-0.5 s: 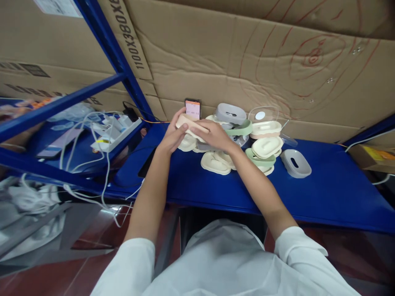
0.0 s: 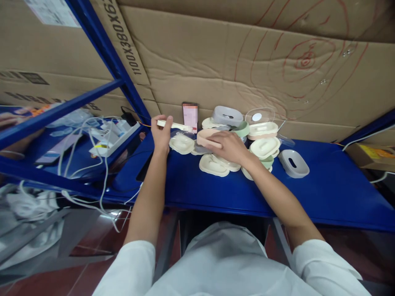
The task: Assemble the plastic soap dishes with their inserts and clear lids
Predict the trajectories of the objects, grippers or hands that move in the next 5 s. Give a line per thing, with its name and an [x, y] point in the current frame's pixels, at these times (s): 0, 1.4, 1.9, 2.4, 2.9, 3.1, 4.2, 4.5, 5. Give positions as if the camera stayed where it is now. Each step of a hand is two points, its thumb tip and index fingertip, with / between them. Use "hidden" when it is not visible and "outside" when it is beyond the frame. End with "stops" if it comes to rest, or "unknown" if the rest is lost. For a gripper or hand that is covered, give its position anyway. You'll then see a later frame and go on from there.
pink soap dish: [210, 139] [255, 155] [256, 154] [260, 155] [260, 155] [260, 155] [223, 193] [219, 191] [219, 192]
cream soap dish insert: [175, 126] [226, 147] [225, 146] [227, 150] [229, 151] [223, 162] [222, 193] [217, 191] hidden
clear lid with sticker: hidden hidden hidden hidden hidden hidden [229, 158] [233, 160] [224, 189]
left hand: [172, 116]/[169, 116] [228, 156]/[222, 136] [221, 157]/[217, 134] [214, 190]/[216, 175] [224, 162]/[226, 155] [217, 176]/[219, 170] [216, 206]/[218, 198] [213, 205]/[214, 191] [216, 207]/[212, 181]
right hand: [204, 140]/[202, 137] [252, 165]/[252, 157] [260, 165]/[253, 156] [263, 183]/[264, 167] [249, 191]/[243, 177] [253, 186]/[249, 172] [230, 177]/[230, 158] [227, 165]/[227, 152] [231, 210]/[226, 194]

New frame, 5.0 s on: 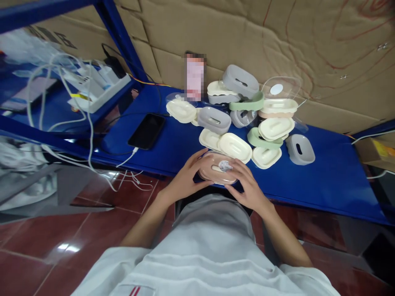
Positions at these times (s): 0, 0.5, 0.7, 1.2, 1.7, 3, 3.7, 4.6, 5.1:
pink soap dish: [218, 169] [219, 169] [216, 170] [186, 147] stops
clear lid with sticker: [180, 105] [180, 105] [180, 105] [180, 105] [180, 105] hidden [230, 165] [223, 166] [214, 166]
clear lid with sticker: [222, 166] [222, 168] [219, 168] [187, 143] stops
grey soap dish: [214, 119] [214, 119] [214, 119] [214, 119] [215, 118] [230, 170] [236, 173] [225, 171] [215, 171]
cream soap dish insert: [235, 148] [235, 148] [235, 148] [228, 165] [224, 171] [225, 168] hidden hidden hidden
left hand: [213, 182]/[212, 157] [211, 182]/[213, 161] [206, 181]/[207, 162] [198, 169]/[203, 154] [211, 180]/[217, 175] unknown
right hand: [228, 187]/[226, 172] [227, 186]/[224, 171] [228, 186]/[230, 167] [241, 183]/[232, 175] [221, 129]/[218, 124] [233, 186]/[228, 176] [236, 183]/[241, 162] [235, 184]/[231, 169] [233, 185]/[233, 166]

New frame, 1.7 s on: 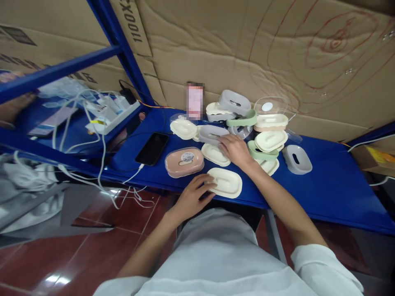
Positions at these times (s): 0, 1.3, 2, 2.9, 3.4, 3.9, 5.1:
clear lid with sticker: [183, 124] hidden [230, 177] [224, 178] [215, 178] [187, 173] [185, 165]
grey soap dish: [213, 134] [229, 181] [235, 184] [225, 182] [216, 183] [188, 177] [186, 168]
green soap dish: [260, 151] [260, 151] [260, 151] [260, 151] [260, 151] [260, 151] [230, 177]
cream soap dish insert: [215, 154] [215, 154] [215, 154] [215, 154] [215, 154] [219, 157] [228, 180]
right hand: [219, 143]/[216, 139] [234, 198]/[228, 188] [236, 194]/[239, 173] [235, 196]/[230, 180] [233, 196]/[232, 177] [226, 176]/[223, 164] [234, 197]/[224, 188]

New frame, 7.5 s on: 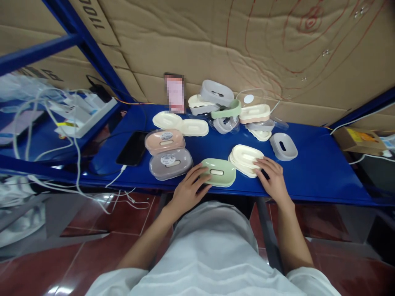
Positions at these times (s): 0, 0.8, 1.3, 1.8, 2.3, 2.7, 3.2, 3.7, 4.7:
green soap dish: [218, 173] [218, 174] [218, 173] [218, 175] [217, 175] [217, 175] [171, 144] [162, 139] [160, 136]
clear lid with sticker: [226, 123] [227, 124] [246, 132] [218, 170] [218, 171] [218, 172] [170, 140] [161, 133] [159, 131]
cream soap dish insert: [243, 165] [243, 165] [243, 165] [243, 165] [243, 165] [243, 165] [243, 165] [243, 165] [254, 168]
grey soap dish: [226, 126] [226, 126] [226, 126] [226, 126] [226, 126] [226, 126] [226, 126] [226, 126] [215, 150]
cream soap dish insert: [248, 157] [257, 148] stops
left hand: [209, 186]/[213, 178] [208, 186]/[213, 179] [208, 187]/[213, 180] [209, 187]/[206, 165] [208, 187]/[209, 171] [209, 187]/[211, 170] [175, 165]/[162, 144] [161, 156]/[147, 134] [216, 180]/[221, 167]
right hand: [257, 172]/[253, 164] [228, 130]/[238, 120] [244, 135]/[248, 131] [230, 187]/[222, 171] [225, 192]/[219, 174] [226, 192]/[220, 175] [230, 184]/[233, 164] [228, 178]/[225, 162] [253, 183]/[251, 171]

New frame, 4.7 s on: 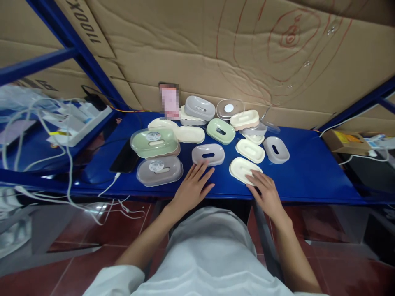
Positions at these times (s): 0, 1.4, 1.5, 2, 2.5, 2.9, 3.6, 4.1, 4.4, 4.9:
green soap dish: [221, 131] [223, 130] [227, 142] [215, 177] [213, 179] [214, 179] [213, 179] [210, 178] [211, 178] [193, 181]
cream soap dish insert: [245, 171] [215, 180] [215, 180] [216, 188] [215, 179] [216, 179] [215, 179] hidden hidden hidden
clear lid with sticker: hidden hidden [213, 130] [213, 130] [213, 130] [215, 130] [220, 141] [209, 173] [211, 174] [191, 177]
grey soap dish: [208, 155] [194, 154] stops
left hand: [210, 184]/[215, 171] [206, 194]/[209, 190] [205, 193]/[209, 185] [203, 192]/[208, 180] [205, 192]/[206, 187] [203, 192]/[205, 187] [202, 191]/[205, 187] [204, 191]/[201, 169] [204, 191]/[204, 172] [181, 196]/[179, 180]
right hand: [248, 186]/[245, 174] [231, 145]/[228, 140] [236, 158]/[233, 149] [228, 193]/[221, 185] [227, 192]/[219, 183] [227, 140]/[221, 126] [224, 149]/[222, 136] [218, 193]/[213, 175] [216, 195]/[212, 177] [209, 198]/[210, 177]

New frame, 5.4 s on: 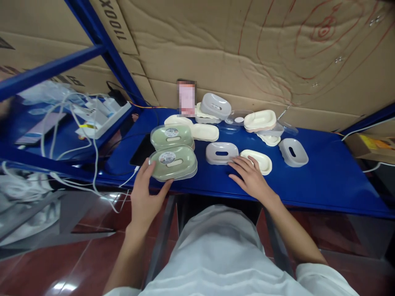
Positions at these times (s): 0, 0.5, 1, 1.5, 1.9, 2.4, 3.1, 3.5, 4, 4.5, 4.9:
grey soap dish: [222, 153] [222, 153] [228, 164] [230, 165] [245, 156] [255, 159] [245, 163] [241, 172] [237, 171] [238, 172] [236, 169]
cream soap dish insert: [257, 161] [257, 161] [257, 161] [259, 161] [254, 168] [257, 170] [244, 164] [240, 172] hidden hidden hidden
clear lid with sticker: [238, 120] [239, 120] [279, 164] [287, 166] [287, 166] [287, 166] [287, 166] [266, 161] [239, 167] [238, 168] [234, 165]
left hand: [171, 179]/[155, 160] [218, 187]/[227, 174] [221, 179]/[225, 173] [222, 178]/[226, 173] [239, 168]/[241, 163] [243, 169]/[250, 165] [233, 174]/[241, 170] [230, 182]/[233, 169] [231, 181]/[230, 159] [230, 181]/[234, 164] [227, 180]/[231, 169]
right hand: [230, 176]/[225, 164] [247, 126]/[244, 122] [296, 161]/[292, 155] [272, 175]/[270, 164] [260, 176]/[258, 163] [260, 177]/[261, 162] [258, 175]/[256, 165] [269, 171]/[269, 160] [241, 185]/[235, 171] [242, 186]/[235, 173] [234, 139]/[227, 133]

